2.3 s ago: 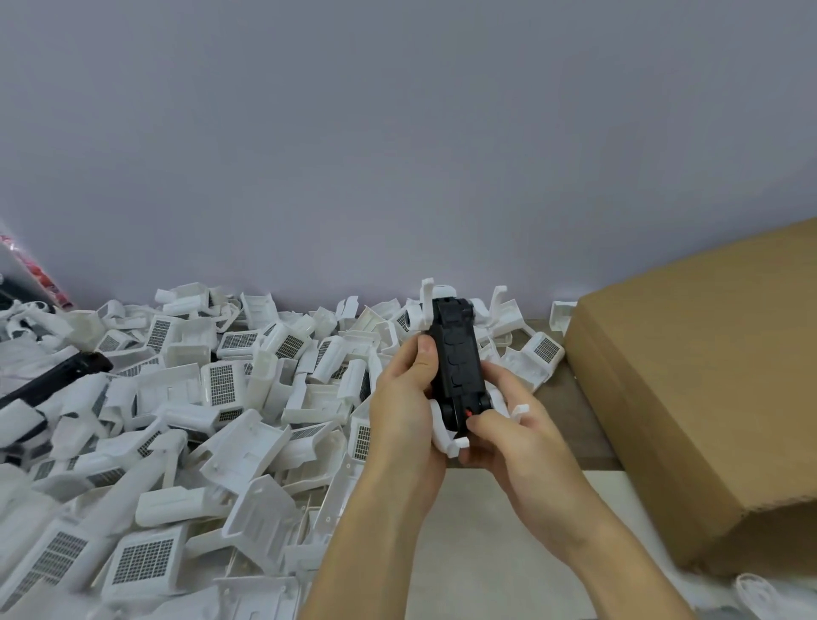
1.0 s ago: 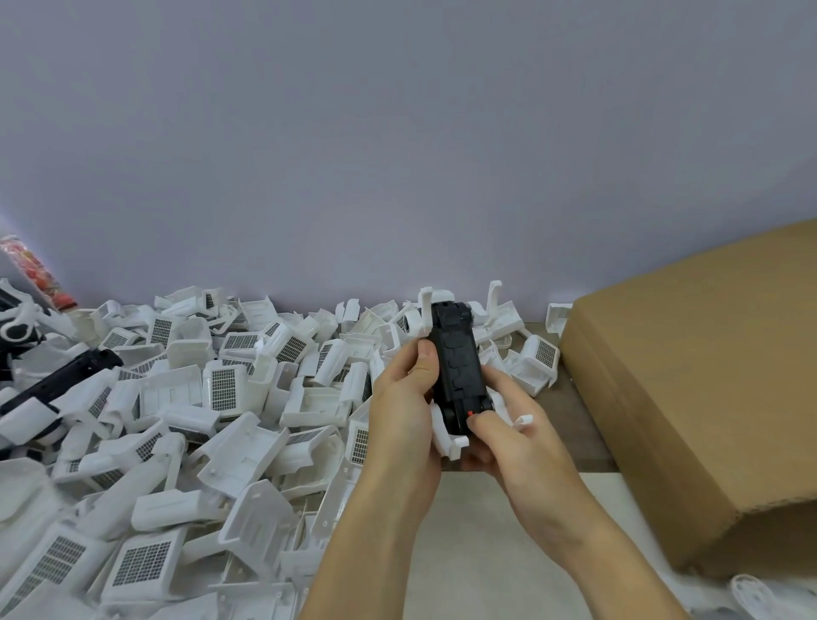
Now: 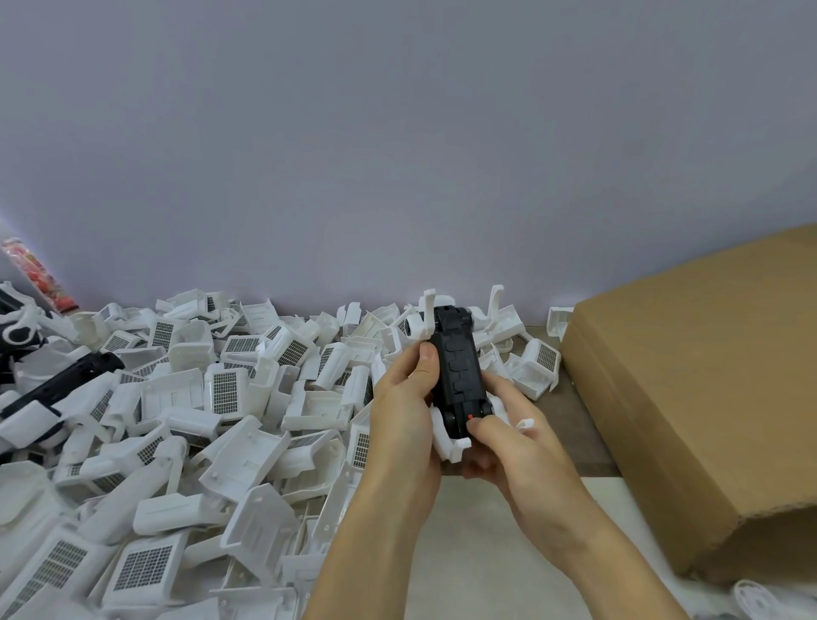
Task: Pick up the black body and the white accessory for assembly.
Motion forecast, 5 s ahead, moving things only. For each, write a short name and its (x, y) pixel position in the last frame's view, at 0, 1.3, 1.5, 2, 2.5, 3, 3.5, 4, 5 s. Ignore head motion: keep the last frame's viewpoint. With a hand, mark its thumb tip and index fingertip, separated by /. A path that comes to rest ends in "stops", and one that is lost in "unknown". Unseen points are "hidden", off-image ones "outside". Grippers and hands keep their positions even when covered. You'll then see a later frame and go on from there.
black robot dog body with white legs: (458, 371) (510, 365) (502, 359) (426, 342) (404, 336) (427, 344) (498, 382) stops
white cover with grid panel: hidden (466, 435) (466, 435) (466, 435) (457, 435) (528, 382) (529, 371) (512, 372) (503, 371)
left hand: (432, 344)/(464, 344) (461, 342)/(482, 345) (470, 338)/(497, 368) (405, 329)/(433, 321) (377, 328)/(421, 326) (408, 330)/(428, 321) (477, 358)/(505, 365) (478, 361)/(493, 354) (473, 357)/(495, 350)
right hand: (467, 429)/(437, 372) (527, 367)/(496, 370) (527, 369)/(488, 359) (516, 386)/(493, 385) (470, 441)/(474, 439) (535, 372)/(545, 359) (518, 351)/(539, 290) (502, 348)/(501, 339) (496, 346)/(494, 345)

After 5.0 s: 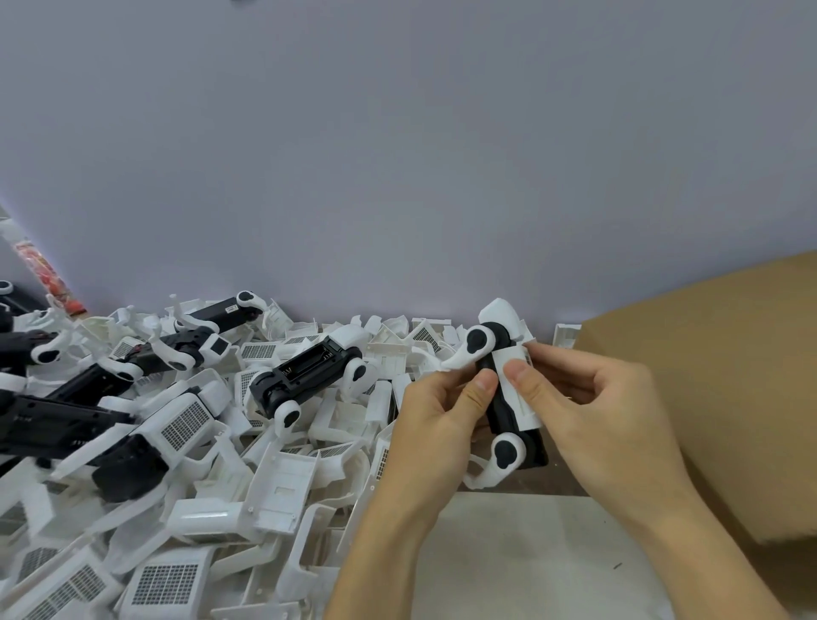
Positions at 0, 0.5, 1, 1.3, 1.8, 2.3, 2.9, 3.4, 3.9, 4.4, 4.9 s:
black robot dog body with white legs: (506, 396) (499, 393) (510, 390) (513, 388) (498, 390) (499, 400) (498, 388) (489, 379) (492, 376) (480, 363) (527, 369)
white cover with grid panel: (518, 387) (509, 385) (519, 383) (517, 393) (498, 393) (499, 403) (499, 385) (488, 374) (492, 369) (479, 355) (536, 351)
left hand: (484, 372)/(506, 366) (476, 370)/(504, 378) (484, 363)/(514, 369) (480, 365)/(522, 376) (481, 347)/(513, 378) (474, 353)/(488, 409) (489, 365)/(514, 381) (488, 355)/(501, 363) (492, 380)/(496, 360) (461, 335)/(468, 359) (418, 340)/(428, 328)
right hand: (508, 362)/(507, 362) (503, 359)/(498, 376) (519, 362)/(478, 374) (501, 379)/(492, 362) (513, 355)/(479, 358) (505, 360)/(482, 385) (508, 365)/(482, 372) (503, 368)/(481, 358) (510, 369)/(498, 358) (460, 386)/(459, 357) (554, 375)/(540, 390)

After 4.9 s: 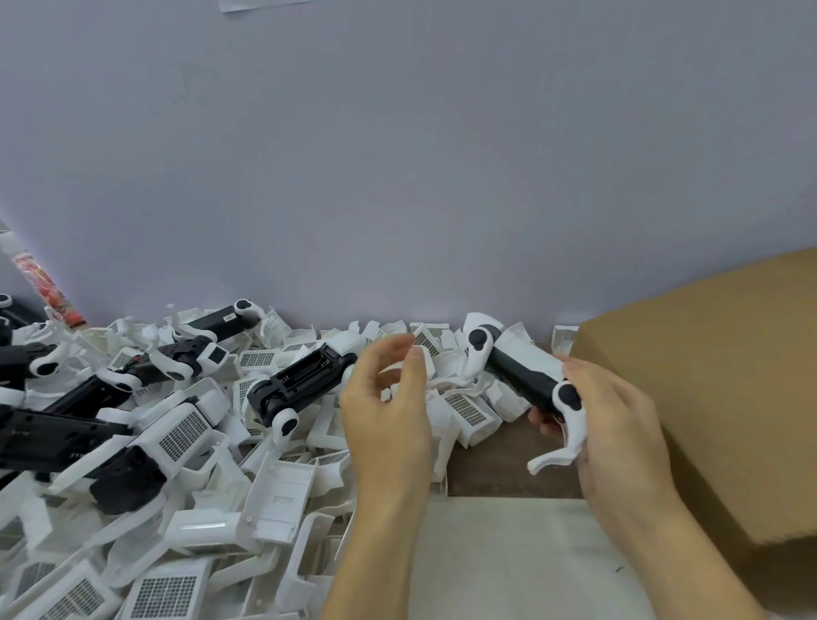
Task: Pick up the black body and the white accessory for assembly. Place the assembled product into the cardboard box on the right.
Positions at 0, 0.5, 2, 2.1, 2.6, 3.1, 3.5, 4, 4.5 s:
black robot dog body with white legs: (523, 372) (498, 394) (481, 357) (467, 358) (467, 354) (527, 418) outside hidden hidden
white cover with grid panel: (531, 354) (506, 373) (485, 350) (470, 357) (470, 352) hidden hidden hidden hidden
left hand: (414, 346)/(423, 333) (432, 364)/(446, 327) (444, 341)/(487, 351) (437, 336)/(476, 343) (433, 331)/(459, 340) (388, 348)/(416, 352) (386, 357)/(413, 347) (391, 346)/(422, 342) (358, 366)/(314, 315)
right hand: (551, 377)/(537, 393) (534, 376)/(504, 398) (462, 405)/(500, 347) (445, 426)/(485, 351) (452, 411)/(486, 345) (554, 410)/(544, 435) outside (503, 418)/(482, 395) (482, 407)/(464, 392)

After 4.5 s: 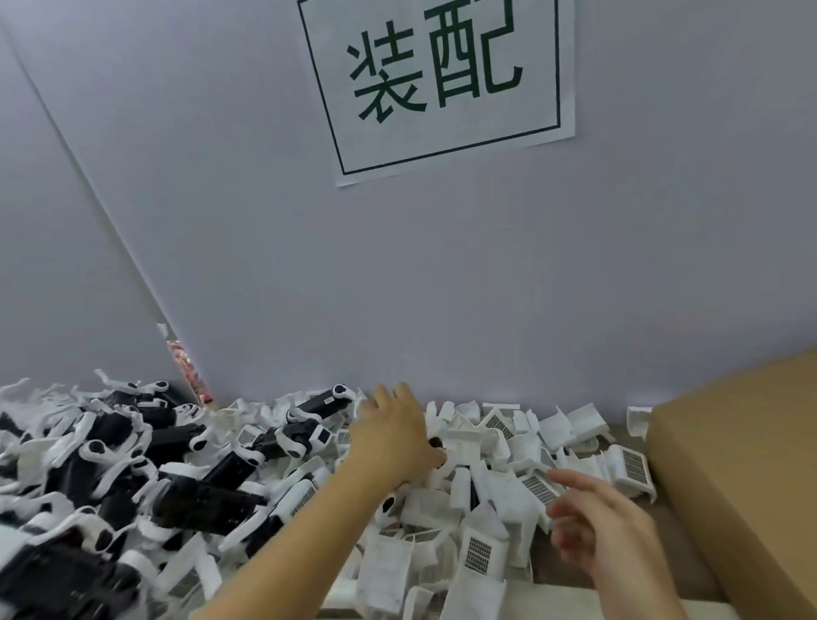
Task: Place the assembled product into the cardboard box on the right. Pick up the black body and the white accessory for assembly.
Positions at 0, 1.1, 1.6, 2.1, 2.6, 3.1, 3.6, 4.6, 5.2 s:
black robot dog body with white legs: (406, 463) (455, 496) (482, 482) (502, 482) (511, 468) (524, 478) (522, 478) (582, 515) (589, 514)
white cover with grid panel: hidden (523, 548) (638, 528) (591, 542) hidden hidden hidden hidden hidden
left hand: (442, 452)/(402, 404) (471, 444)/(479, 459) (490, 471)/(508, 448) (482, 462)/(510, 448) (496, 459)/(507, 445) (513, 465)/(512, 446) (510, 462)/(514, 443) (578, 503)/(603, 484) (582, 508)/(613, 493)
right hand: (560, 497)/(542, 481) (531, 534)/(534, 574) (646, 517)/(630, 516) (593, 532)/(577, 499) (497, 532)/(514, 453) (503, 525)/(515, 486) (499, 522)/(509, 477) (523, 464)/(553, 438) (538, 459)/(563, 475)

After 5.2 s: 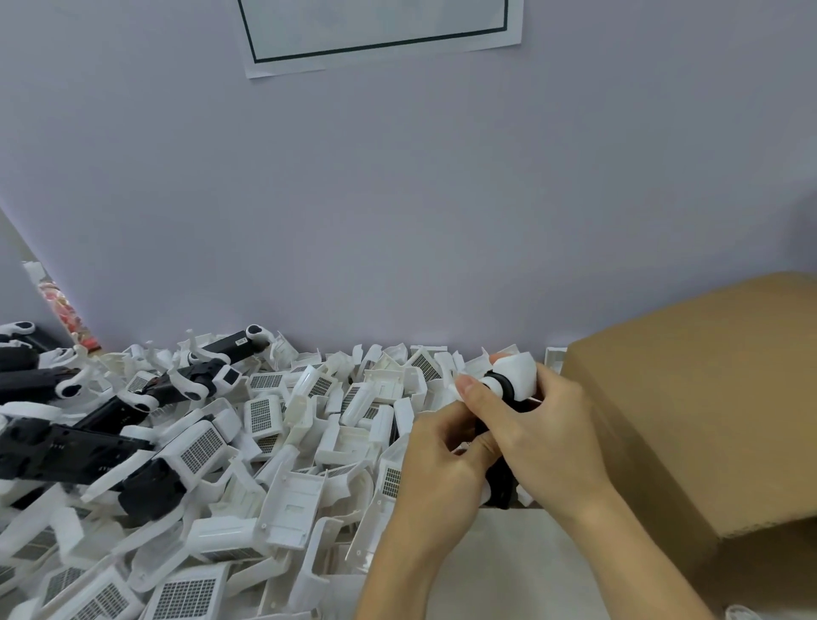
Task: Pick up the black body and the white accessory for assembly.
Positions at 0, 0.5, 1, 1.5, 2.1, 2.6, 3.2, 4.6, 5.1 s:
black robot dog body with white legs: (506, 428) (497, 425) (435, 410) (420, 421) (434, 404) stops
left hand: (499, 429)/(529, 412) (490, 428)/(519, 403) (419, 385)/(460, 380) (431, 386)/(437, 399) (402, 381)/(438, 376) (445, 397)/(452, 380) (443, 397)/(451, 377) stops
right hand: (459, 380)/(483, 397) (444, 379)/(473, 367) (510, 378)/(494, 378) (487, 410)/(461, 416) (451, 437)/(427, 402) (430, 444)/(409, 401) (442, 468)/(405, 406) (439, 463)/(408, 403) (433, 453)/(406, 403)

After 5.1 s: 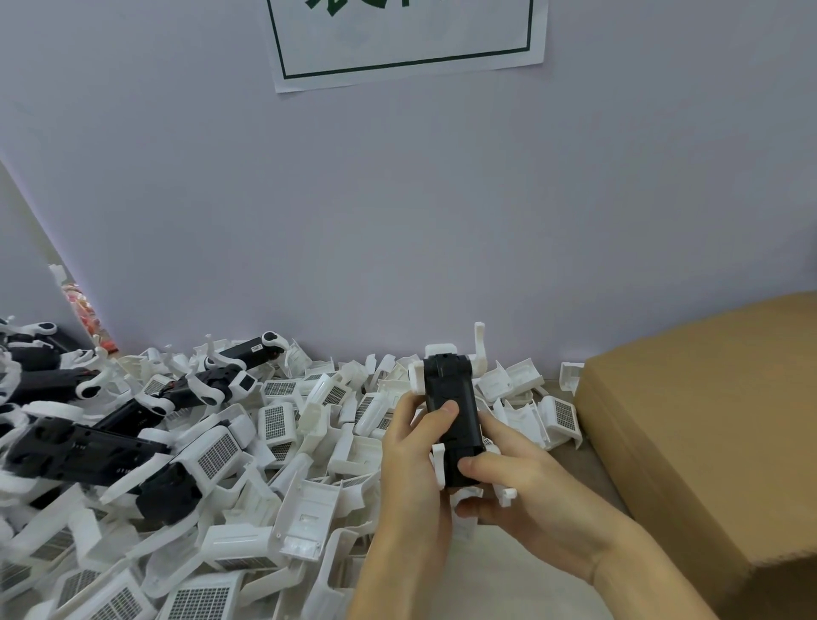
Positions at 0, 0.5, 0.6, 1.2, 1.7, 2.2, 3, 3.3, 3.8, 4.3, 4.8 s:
black robot dog body with white legs: (454, 418) (457, 419) (456, 418) (419, 407) (430, 401) (447, 421) (479, 419) (466, 414) (475, 411) (463, 408) (454, 418)
white cover with grid panel: (534, 494) (534, 494) (534, 494) (534, 494) (527, 481) (551, 406) (513, 404) (507, 412) (501, 387) (478, 414) (460, 420)
left hand: (462, 407)/(465, 387) (463, 407)/(465, 391) (464, 408)/(466, 393) (414, 389)/(426, 370) (428, 393)/(442, 375) (475, 389)/(477, 405) (493, 406)/(492, 380) (477, 404)/(467, 374) (471, 401)/(480, 369) (471, 404)/(481, 379) (459, 395)/(468, 385)
right hand: (451, 466)/(424, 414) (459, 483)/(425, 412) (459, 478)/(425, 414) (546, 415)/(524, 410) (496, 504)/(521, 471) (576, 397)/(538, 401) (497, 386)/(494, 374) (483, 396)/(479, 399) (486, 392)/(486, 375) (459, 413)/(465, 407) (450, 433)/(455, 403)

